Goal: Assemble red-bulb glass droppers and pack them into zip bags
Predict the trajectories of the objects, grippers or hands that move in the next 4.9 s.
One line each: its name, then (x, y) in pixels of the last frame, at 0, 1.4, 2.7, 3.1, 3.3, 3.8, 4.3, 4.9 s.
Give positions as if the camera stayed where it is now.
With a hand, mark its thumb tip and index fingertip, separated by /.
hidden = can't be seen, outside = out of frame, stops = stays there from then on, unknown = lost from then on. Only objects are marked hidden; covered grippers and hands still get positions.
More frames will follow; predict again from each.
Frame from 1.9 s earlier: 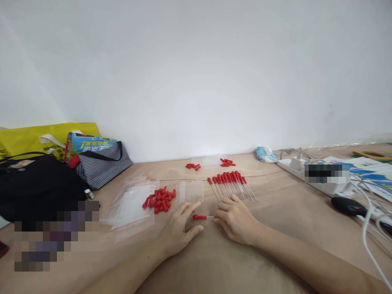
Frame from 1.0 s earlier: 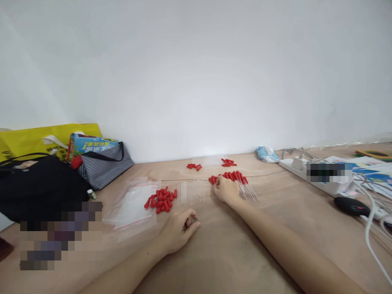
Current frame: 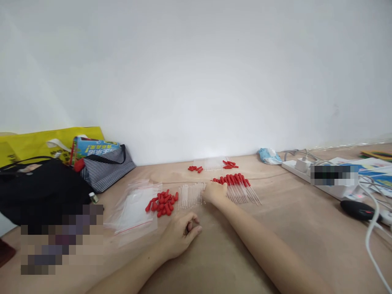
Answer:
red rubber bulb: hidden (201, 222) (203, 229) (204, 231) (205, 224) (222, 178) (218, 180) hidden
clear glass dropper tube: (203, 194) (228, 207) (218, 226) (219, 228) (220, 225) (228, 189) (221, 193) hidden
left hand: (198, 229)/(198, 228) (200, 228)/(200, 227) (208, 229)/(209, 234) (210, 231)/(212, 237) (207, 227)/(211, 224) (206, 229)/(212, 222) (205, 229)/(213, 222) (165, 187)/(162, 190)
right hand: (205, 191)/(207, 192) (234, 212)/(227, 210) (225, 226)/(220, 230) (222, 228)/(220, 234) (221, 227)/(220, 228) (227, 185)/(225, 184) (220, 187)/(219, 188) (209, 191)/(211, 195)

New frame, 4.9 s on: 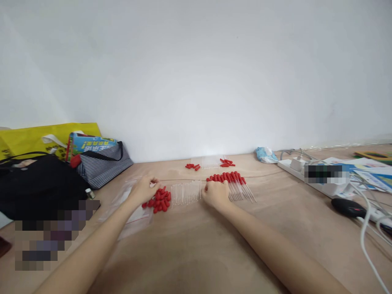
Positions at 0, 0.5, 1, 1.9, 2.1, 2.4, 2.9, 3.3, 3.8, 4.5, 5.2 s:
red rubber bulb: hidden hidden hidden (196, 215) (197, 216) (197, 218) (198, 226) (199, 227) (207, 192) (221, 177) hidden
clear glass dropper tube: hidden hidden (200, 189) (216, 212) (215, 214) (213, 218) (214, 224) (214, 224) (219, 200) (224, 189) hidden
right hand: (205, 189)/(208, 193) (202, 189)/(203, 188) (200, 186)/(202, 188) (224, 214)/(221, 218) (222, 216)/(219, 218) (220, 219)/(216, 222) (221, 224)/(219, 228) (217, 224)/(217, 230) (223, 203)/(222, 206) (223, 184)/(225, 183) (206, 189)/(207, 192)

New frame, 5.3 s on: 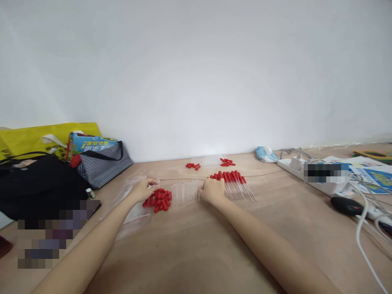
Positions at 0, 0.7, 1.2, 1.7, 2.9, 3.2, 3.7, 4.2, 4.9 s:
red rubber bulb: hidden (151, 181) (196, 219) (198, 211) (200, 225) (199, 218) (236, 168) (216, 176) (210, 179)
clear glass dropper tube: hidden (198, 191) (217, 196) (214, 210) (213, 223) (214, 216) (243, 180) (218, 187) (212, 190)
left hand: (159, 186)/(158, 187) (163, 182)/(157, 182) (193, 224)/(205, 219) (200, 214)/(203, 217) (207, 224)/(209, 230) (203, 219)/(205, 222) (199, 223)/(201, 221) stops
right hand: (203, 187)/(205, 190) (197, 186)/(200, 188) (220, 200)/(216, 199) (221, 213)/(212, 211) (216, 222)/(213, 229) (217, 219)/(214, 220) (242, 182)/(240, 180) (220, 185)/(218, 183) (210, 186)/(210, 185)

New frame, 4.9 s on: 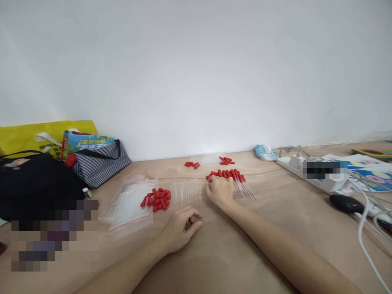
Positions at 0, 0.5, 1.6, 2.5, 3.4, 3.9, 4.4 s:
red rubber bulb: hidden hidden (198, 214) (200, 219) (201, 221) (208, 178) (205, 180)
clear glass dropper tube: hidden (195, 192) (218, 208) (215, 218) (214, 221) (215, 187) (207, 192)
right hand: (209, 185)/(210, 184) (197, 186)/(199, 188) (223, 210)/(218, 211) (221, 219)/(215, 220) (217, 223)/(214, 224) (216, 191)/(211, 187) (206, 189)/(205, 191)

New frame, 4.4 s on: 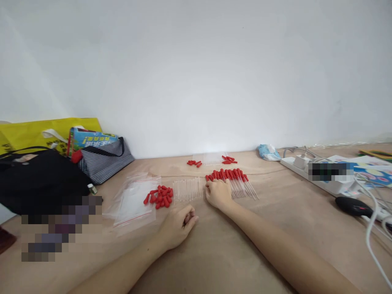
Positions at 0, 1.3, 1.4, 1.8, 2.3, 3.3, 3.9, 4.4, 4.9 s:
red rubber bulb: hidden (155, 185) (156, 179) (196, 213) (196, 216) (201, 218) (202, 218) (203, 219) (200, 203)
clear glass dropper tube: hidden (210, 214) (212, 218) (214, 215) (219, 208) (216, 217) (216, 217) (216, 218) (214, 207)
left hand: (195, 218)/(193, 223) (164, 184)/(157, 189) (165, 182)/(161, 184) (196, 212)/(195, 209) (199, 216)/(202, 219) (205, 218)/(208, 223) (206, 220)/(208, 226) (207, 221)/(209, 226) (198, 216)/(200, 204)
right hand: (208, 188)/(207, 189) (222, 216)/(221, 219) (224, 219)/(223, 223) (222, 222)/(223, 217) (224, 209)/(225, 213) (220, 217)/(218, 221) (225, 217)/(219, 217) (217, 218)/(215, 223) (220, 210)/(216, 209)

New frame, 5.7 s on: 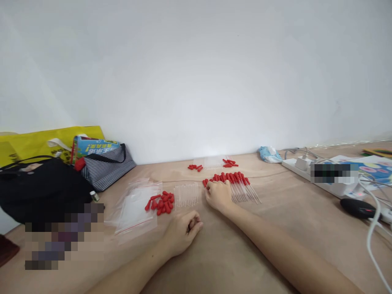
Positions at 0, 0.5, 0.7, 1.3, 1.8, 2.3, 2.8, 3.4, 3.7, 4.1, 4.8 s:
red rubber bulb: hidden hidden hidden (164, 195) (173, 191) (199, 209) (197, 214) (197, 223) (198, 222) (202, 200) (209, 181)
clear glass dropper tube: hidden (196, 194) (196, 194) (215, 199) (222, 200) (215, 208) (211, 214) (213, 220) (212, 220) (215, 207) (213, 192)
left hand: (199, 224)/(198, 228) (200, 224)/(199, 228) (199, 225)/(199, 228) (169, 195)/(164, 199) (175, 195)/(173, 197) (200, 212)/(206, 211) (202, 214)/(205, 217) (205, 222)/(205, 228) (205, 222)/(206, 227) (196, 218)/(194, 207) (195, 220)/(194, 222)
right hand: (207, 189)/(208, 191) (197, 189)/(200, 192) (196, 190)/(200, 192) (219, 201)/(220, 205) (224, 206)/(217, 202) (221, 212)/(216, 213) (218, 218)/(213, 218) (221, 219)/(215, 222) (215, 220)/(211, 224) (217, 208)/(215, 210) (211, 188)/(211, 189)

